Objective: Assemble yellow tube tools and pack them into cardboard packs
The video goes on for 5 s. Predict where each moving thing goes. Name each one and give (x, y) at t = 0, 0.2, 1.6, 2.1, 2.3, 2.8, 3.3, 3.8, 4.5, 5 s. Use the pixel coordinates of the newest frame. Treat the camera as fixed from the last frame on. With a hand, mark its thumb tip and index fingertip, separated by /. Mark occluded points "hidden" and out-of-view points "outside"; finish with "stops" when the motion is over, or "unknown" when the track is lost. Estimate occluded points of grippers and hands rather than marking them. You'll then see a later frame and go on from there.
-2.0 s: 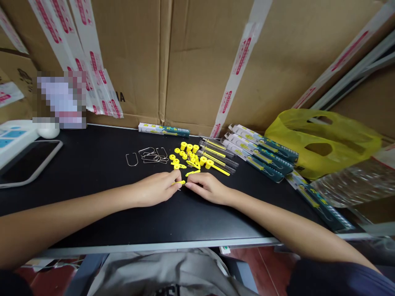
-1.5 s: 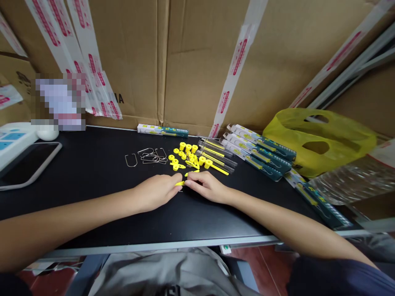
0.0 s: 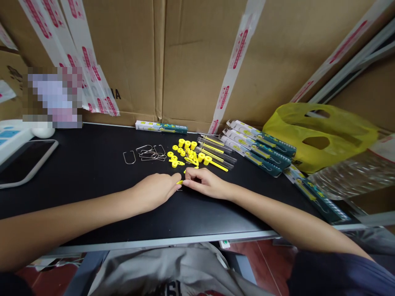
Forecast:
yellow scale rod with spring and collar: (180, 183) (180, 181) (179, 180) (180, 181) (180, 181) (181, 180) (183, 182) (185, 174) (181, 161) (167, 168)
metal wire hook: hidden hidden (183, 186) (184, 186) hidden hidden hidden (189, 183) (188, 191) (159, 189)
left hand: (179, 186)/(173, 189) (179, 185)/(174, 186) (180, 183)/(176, 188) (182, 184)/(179, 189) (183, 183)/(184, 186) (184, 183)/(188, 172) (186, 184)/(192, 166) (184, 178)/(191, 157) (186, 163)/(183, 162) (179, 153)/(174, 158)
right hand: (184, 183)/(193, 186) (184, 179)/(193, 184) (183, 176)/(192, 184) (183, 176)/(193, 185) (184, 177)/(193, 185) (185, 178)/(193, 187) (188, 183)/(196, 187) (187, 178)/(187, 180) (181, 184)/(191, 189) (185, 177)/(183, 184)

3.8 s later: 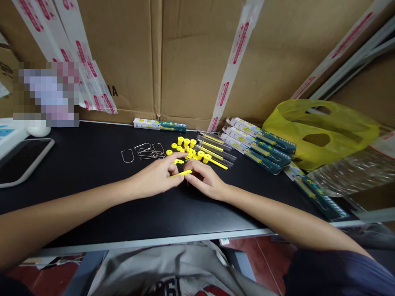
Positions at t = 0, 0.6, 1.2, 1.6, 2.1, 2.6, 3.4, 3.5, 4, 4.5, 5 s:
yellow scale rod with spring and collar: (184, 173) (180, 160) (166, 167) (163, 175) (162, 179) (156, 186) hidden hidden hidden hidden hidden
metal wire hook: (188, 182) (187, 190) (158, 189) (146, 200) (144, 201) (138, 203) (136, 208) stops
flat yellow connector piece: (186, 169) (186, 169) (186, 169) (186, 169) (190, 168) (189, 160) (184, 164) stops
left hand: (183, 177)/(190, 155) (185, 162)/(182, 160) (177, 152)/(173, 156) (179, 156)/(173, 167) (182, 166)/(178, 168) (181, 164)/(180, 166) (182, 168)/(173, 167) (181, 168)/(173, 167) (181, 169)/(173, 168) (182, 167)/(179, 168) (181, 167)/(176, 170)
right hand: (186, 176)/(186, 179) (180, 183)/(191, 187) (184, 176)/(182, 183) (193, 157)/(193, 158) (189, 166)/(189, 164) (190, 164)/(190, 163) (190, 165)/(187, 167) (190, 165)/(187, 167) (187, 169)/(184, 168) (189, 166)/(184, 166) (189, 166)/(186, 166)

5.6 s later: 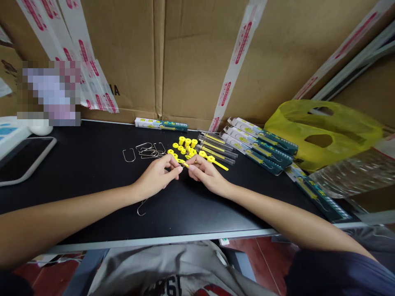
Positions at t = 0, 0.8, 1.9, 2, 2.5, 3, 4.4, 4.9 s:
right hand: (190, 166)/(188, 167) (189, 169)/(188, 171) (191, 162)/(192, 167) (190, 164)/(191, 168) (189, 167)/(191, 168) (189, 167)/(190, 169) (187, 170)/(189, 169) (185, 174)/(189, 170)

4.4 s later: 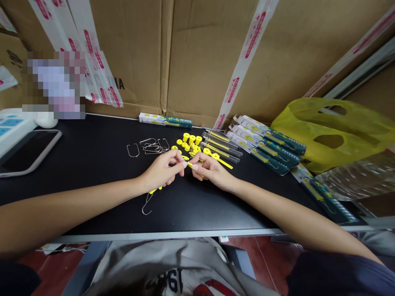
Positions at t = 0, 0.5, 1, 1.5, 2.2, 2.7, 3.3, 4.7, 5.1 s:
yellow scale rod with spring and collar: (159, 188) (160, 188) (167, 182) (165, 182) (164, 182) (163, 185) (168, 181) (184, 174) (193, 163)
metal wire hook: (146, 206) (144, 205) (141, 206) (137, 206) (136, 206) (136, 207) (143, 208) (160, 197) (171, 182)
flat yellow connector piece: (191, 165) (191, 166) (196, 167) (194, 156) (194, 155) (196, 158) (199, 156) (226, 152) (239, 140)
clear plastic tube: (226, 157) (226, 157) (226, 157) (222, 152) (218, 147) (229, 130) (213, 144) (225, 152) (236, 139)
left hand: (186, 163)/(182, 165) (188, 163)/(185, 166) (188, 166)/(184, 175) (189, 162)/(188, 171) (189, 162)/(187, 171) (192, 166)/(188, 174) (181, 169)/(189, 162) (189, 155)/(190, 163) (188, 152)/(190, 162)
right hand: (192, 167)/(193, 166) (189, 170)/(193, 167) (195, 166)/(198, 171) (214, 145)/(212, 145) (219, 149)/(222, 146) (225, 134)/(230, 134) (214, 144)/(215, 142) (206, 164)/(200, 162) (218, 149)/(214, 148)

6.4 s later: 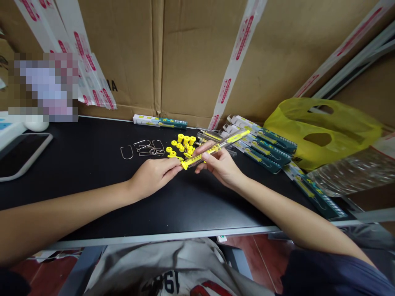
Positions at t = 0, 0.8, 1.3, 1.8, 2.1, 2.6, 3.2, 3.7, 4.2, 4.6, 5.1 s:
yellow scale rod with spring and collar: (197, 158) (195, 159) (191, 166) (168, 140) (171, 146) (173, 149) (166, 140) (166, 141) (167, 144) stops
flat yellow connector piece: (238, 136) (242, 150) (231, 154) (208, 130) (210, 141) (210, 146) (202, 138) (202, 139) (201, 143) (202, 143) (204, 142)
clear plastic tube: (218, 148) (219, 153) (211, 160) (185, 135) (188, 143) (189, 147) (181, 138) (181, 139) (182, 143) stops
left hand: (181, 168)/(178, 175) (181, 165)/(179, 171) (186, 168)/(181, 179) (161, 133)/(159, 147) (165, 138)/(160, 153) (167, 141)/(162, 156) (159, 134)/(154, 148) (159, 134)/(154, 147) (161, 137)/(155, 150) (161, 138)/(155, 150) (163, 136)/(160, 151)
right hand: (202, 155)/(200, 153) (197, 158)/(199, 156) (190, 168)/(189, 163) (199, 158)/(200, 156) (190, 161)/(185, 157) (192, 161)/(191, 157) (210, 140)/(212, 138) (214, 139)/(217, 137) (209, 143)/(212, 141) (207, 146)/(209, 142) (210, 144)/(211, 140)

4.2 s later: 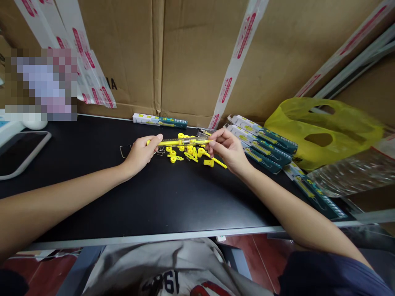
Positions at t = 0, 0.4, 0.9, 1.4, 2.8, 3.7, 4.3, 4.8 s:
yellow scale rod with spring and collar: (167, 143) (166, 144) (167, 145) (162, 147) stops
flat yellow connector piece: (201, 142) (202, 143) (204, 141) (201, 145) (197, 146) (195, 146) stops
clear plastic tube: (182, 142) (182, 143) (184, 142) (178, 146) (177, 147) stops
yellow end cap: (209, 163) (209, 163) (209, 163) (210, 162) (211, 144) (209, 146) stops
left hand: (161, 136)/(155, 149) (161, 137)/(155, 150) (163, 135)/(160, 151) (154, 138)/(152, 154) stops
right hand: (209, 142)/(212, 140) (207, 145)/(209, 142) (210, 143)/(212, 139) (211, 167)/(211, 157) (209, 149)/(207, 143) (205, 156)/(207, 143) stops

